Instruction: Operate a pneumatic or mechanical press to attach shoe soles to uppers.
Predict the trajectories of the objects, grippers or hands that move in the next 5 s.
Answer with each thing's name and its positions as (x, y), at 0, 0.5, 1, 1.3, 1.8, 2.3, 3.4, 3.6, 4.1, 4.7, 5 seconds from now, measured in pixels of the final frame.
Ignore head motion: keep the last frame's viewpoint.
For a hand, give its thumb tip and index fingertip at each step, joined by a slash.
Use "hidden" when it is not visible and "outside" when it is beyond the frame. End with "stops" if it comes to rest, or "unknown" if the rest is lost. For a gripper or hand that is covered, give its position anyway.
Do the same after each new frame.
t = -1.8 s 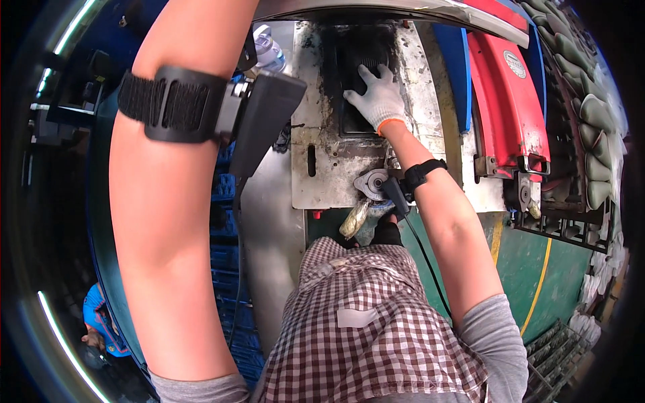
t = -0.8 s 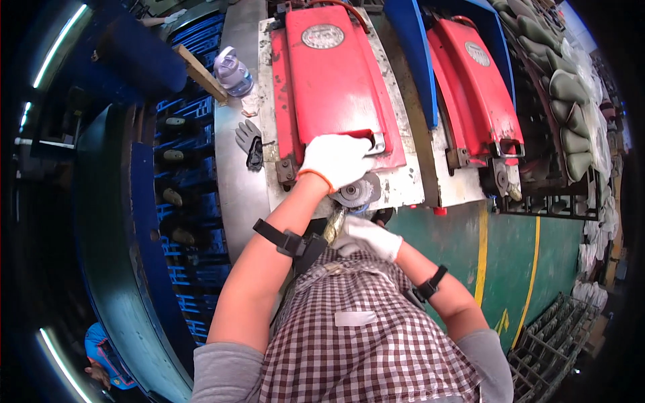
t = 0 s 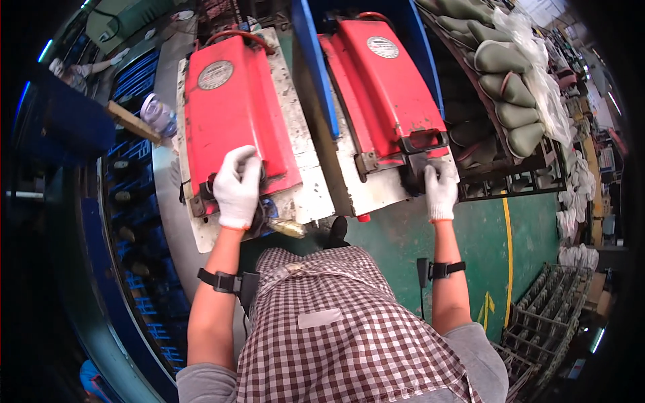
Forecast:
red press lid: (383, 89) (383, 89) (427, 50) (434, 17) (405, 17) stops
black shoe on green last: hidden hidden hidden (399, 110) (327, 196) (258, 241) (158, 292) (154, 286) stops
left hand: (262, 160)/(261, 152) (385, 181)/(397, 164) (437, 67)/(445, 53) (416, 14)/outside (254, 146)/(291, 139) (213, 214)/(221, 199) (148, 287)/(148, 286) (161, 283)/(142, 291) (214, 295)/(193, 292) (205, 285)/(191, 288) (199, 287)/(188, 288)
right hand: (425, 168)/(428, 162) (416, 206)/(423, 204) (378, 118)/(393, 92) (416, 116)/(399, 105) (389, 203)/(347, 188) (336, 219)/(304, 216) (272, 215)/(257, 210) (273, 215)/(259, 209) (292, 216)/(291, 198) (295, 217)/(299, 208) (294, 217)/(298, 209)

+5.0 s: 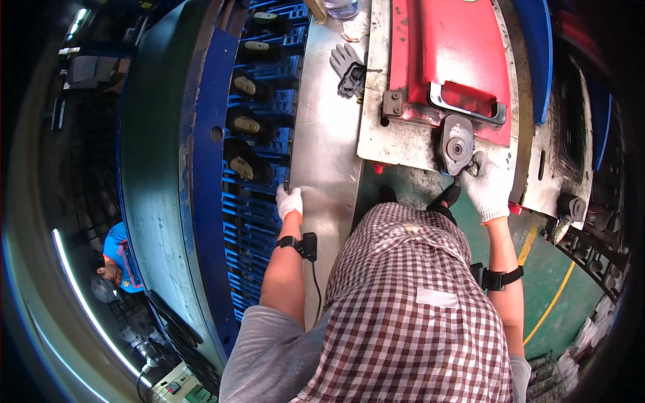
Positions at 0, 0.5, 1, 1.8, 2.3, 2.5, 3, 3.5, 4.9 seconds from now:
black shoe on green last: (245, 163) (249, 159) (252, 152) (252, 152) (252, 152) (252, 152) (252, 152) (252, 152) hidden
black shoe on last: hidden hidden hidden hidden (256, 245) (253, 247) (253, 240) (254, 242) (577, 111)
left hand: (299, 185)/(284, 180) (270, 168)/(270, 169) (310, 182)/(289, 176) (273, 220)/(265, 231) (237, 239)/(247, 236) (244, 241)/(253, 240) (253, 235)/(256, 239) (258, 249)/(260, 244) unknown
right hand: (467, 171)/(474, 165) (468, 171)/(475, 166) (466, 170)/(473, 162) (472, 169)/(477, 160) (480, 169)/(485, 165) (483, 173)/(488, 168) (481, 172)/(487, 166) (474, 172)/(482, 166) (567, 134)/(578, 118)

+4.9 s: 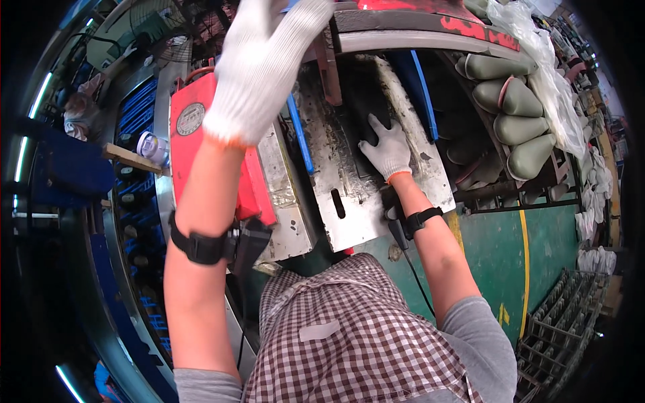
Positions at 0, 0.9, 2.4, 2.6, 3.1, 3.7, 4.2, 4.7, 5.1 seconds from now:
red press lid: (202, 136) (202, 136) (202, 136) (202, 136) (202, 136) (208, 162) (188, 156) (144, 179) (144, 179)
red press lid: (423, 22) (372, 94) (356, 120) stops
cam latch with taped lever: (260, 266) (260, 266) (223, 262) (228, 261) (235, 257) (235, 256) (235, 262) stops
black shoe on last: hidden hidden hidden hidden hidden hidden hidden (205, 194) (183, 280)
left hand: outside (402, 165)/(413, 143) (248, 228)/(236, 225) (249, 229)/(239, 223) (250, 225)/(240, 222) (245, 223)/(237, 218) (167, 193)/(154, 155) (156, 269)/(138, 251) (174, 287)/(183, 275)
right hand: (364, 144)/(372, 116) (409, 233)/(401, 232) (252, 260)/(259, 259) (255, 259)/(262, 256) (255, 254)/(265, 252) (224, 275)/(221, 289) (218, 205)/(229, 179) (214, 193)/(221, 177) (214, 271)/(205, 254)

